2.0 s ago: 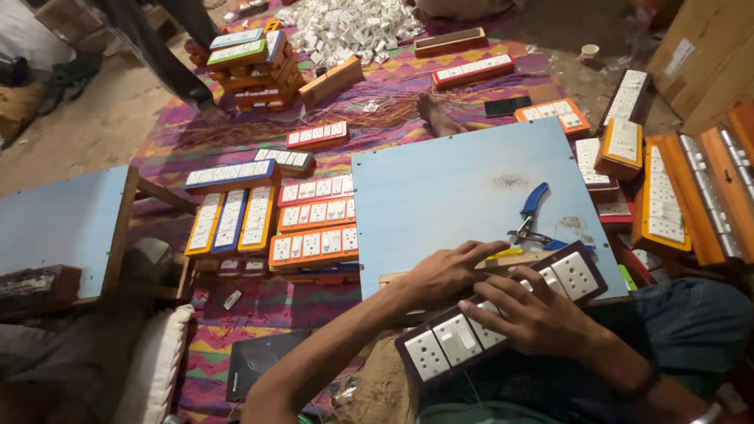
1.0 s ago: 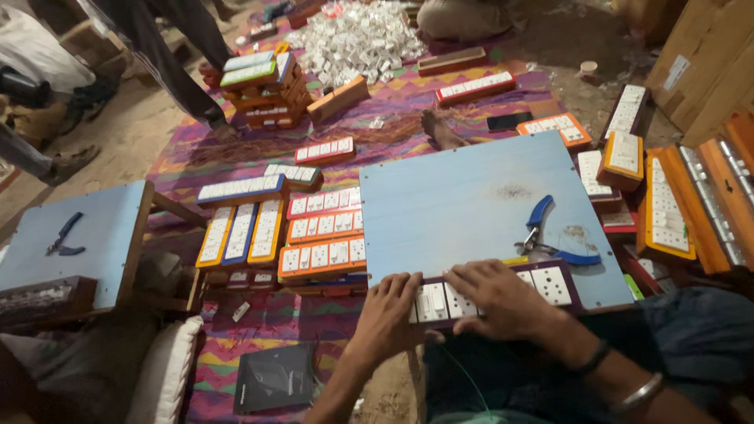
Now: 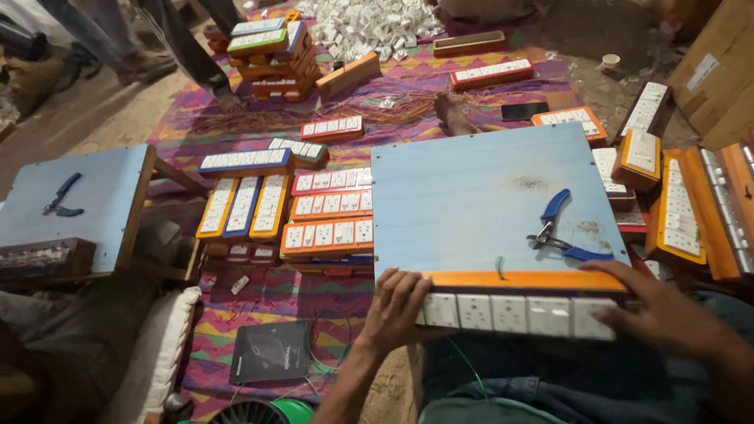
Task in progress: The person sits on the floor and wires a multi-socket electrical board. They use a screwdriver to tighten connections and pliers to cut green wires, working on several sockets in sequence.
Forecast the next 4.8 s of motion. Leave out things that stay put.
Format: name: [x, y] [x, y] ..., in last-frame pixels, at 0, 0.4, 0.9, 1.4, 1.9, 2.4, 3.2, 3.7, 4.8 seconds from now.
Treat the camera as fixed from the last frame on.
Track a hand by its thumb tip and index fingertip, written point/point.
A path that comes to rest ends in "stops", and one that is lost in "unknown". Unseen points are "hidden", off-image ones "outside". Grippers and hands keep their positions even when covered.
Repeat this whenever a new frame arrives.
maroon-faced wooden socket board: [518, 306] [661, 356] [741, 191] [655, 165] [654, 139] stops
orange-faced socket board: [329, 237] [329, 237] [329, 237] [329, 237] [337, 234] [334, 248] [360, 253] [406, 209] [505, 276]
yellow screwdriver: [530, 283] [530, 283] [530, 283] [530, 283] [530, 283] [530, 283] [533, 303] [637, 288] [508, 215]
blue-handled wire cutters: [554, 234] [554, 234] [554, 234] [554, 234] [554, 234] [554, 234] [554, 234] [554, 234] [507, 184]
left hand: [455, 327]/[431, 280] [545, 358]/[536, 300] [454, 309]/[454, 293] [367, 284]/[362, 276] [347, 256]/[332, 221] [332, 267]/[322, 231] [358, 261]/[356, 253] [374, 210]/[399, 173] [496, 304]/[483, 262]
right hand: [595, 309]/[591, 267] outside outside [709, 151]/[673, 154] [657, 200]/[631, 184] [685, 234]/[678, 233] [561, 314]/[555, 299] [637, 297]/[642, 288] [511, 225]/[507, 207]

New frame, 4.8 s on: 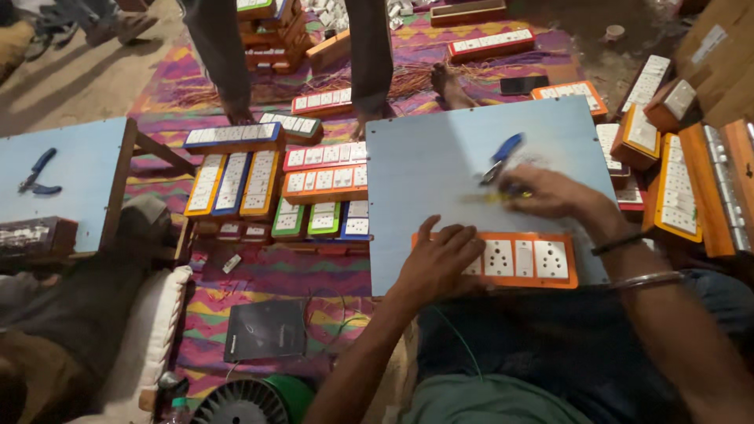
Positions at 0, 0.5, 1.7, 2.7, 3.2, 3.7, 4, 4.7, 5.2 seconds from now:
orange-faced socket board: [495, 259] [488, 273] [507, 259] [502, 248] [499, 255] [495, 254] [496, 255] [504, 262] [503, 261]
yellow screwdriver: [501, 197] hidden hidden [482, 233] stops
blue-handled wire cutters: [501, 165] [483, 215] stops
left hand: [485, 285]/[474, 244] [445, 306]/[418, 239] [465, 305]/[457, 228] [336, 344]/[332, 345] [328, 333]/[326, 326] [326, 330]/[323, 327] [323, 324]/[322, 321] [329, 313]/[325, 306] [307, 311]/[312, 307]
right hand: [503, 206]/[500, 187] [475, 249]/[473, 228] [577, 272]/[588, 235] [575, 257]/[582, 242] [573, 259]/[580, 245] [569, 257]/[578, 243] [573, 260]/[581, 243] [580, 270]/[588, 252] [626, 272]/[640, 254]

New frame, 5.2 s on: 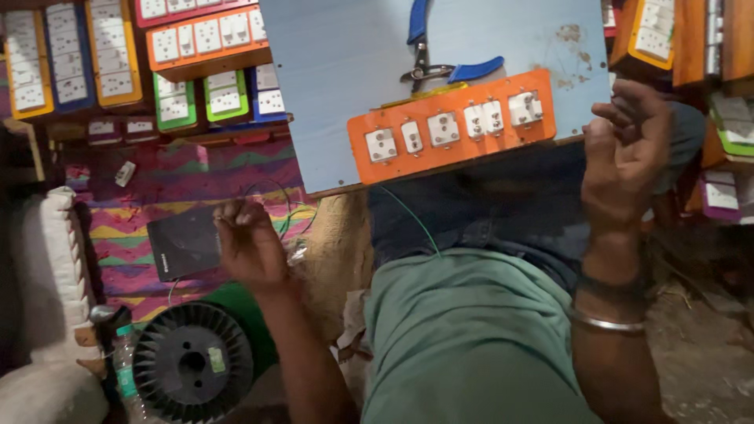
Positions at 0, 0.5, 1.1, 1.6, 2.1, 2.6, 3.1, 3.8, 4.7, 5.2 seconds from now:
small metal screws: [224, 218] hidden hidden hidden hidden [391, 226] [422, 234] hidden hidden hidden
left hand: [217, 223]/[221, 217] [433, 210]/[446, 218] [468, 185]/[480, 199] [420, 212]/[428, 214] [411, 220]/[420, 225] [382, 207]/[393, 205] [393, 210]/[435, 201] [382, 199]/[453, 190] [449, 211]/[461, 221] [431, 213]/[433, 199]
right hand: [594, 125]/[616, 99] [475, 223]/[469, 207] [483, 201]/[485, 186] [482, 120]/[485, 107] [480, 127]/[484, 118] [481, 123]/[505, 126] [463, 118]/[493, 114] [448, 241]/[434, 225] [463, 222]/[458, 210] [510, 118]/[514, 109]

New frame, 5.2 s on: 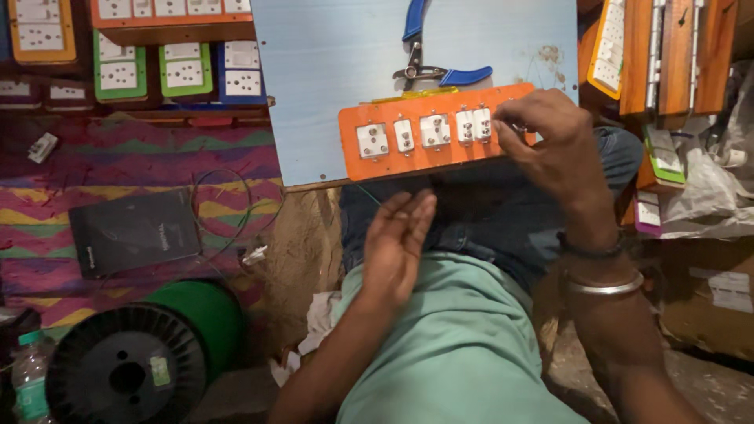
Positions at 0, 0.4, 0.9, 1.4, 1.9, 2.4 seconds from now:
small metal screws: hidden hidden [407, 217] [407, 242] [423, 237] hidden
left hand: [406, 213]/[407, 199] [395, 212]/[401, 201] [362, 194]/[407, 178] [355, 194]/[414, 169] [379, 205]/[426, 186] [423, 210]/[437, 214]
right hand: [497, 125]/[502, 117] [489, 127]/[501, 123] [479, 160]/[488, 156] [426, 231]/[413, 217] [428, 235]/[431, 220] [448, 216]/[440, 204]

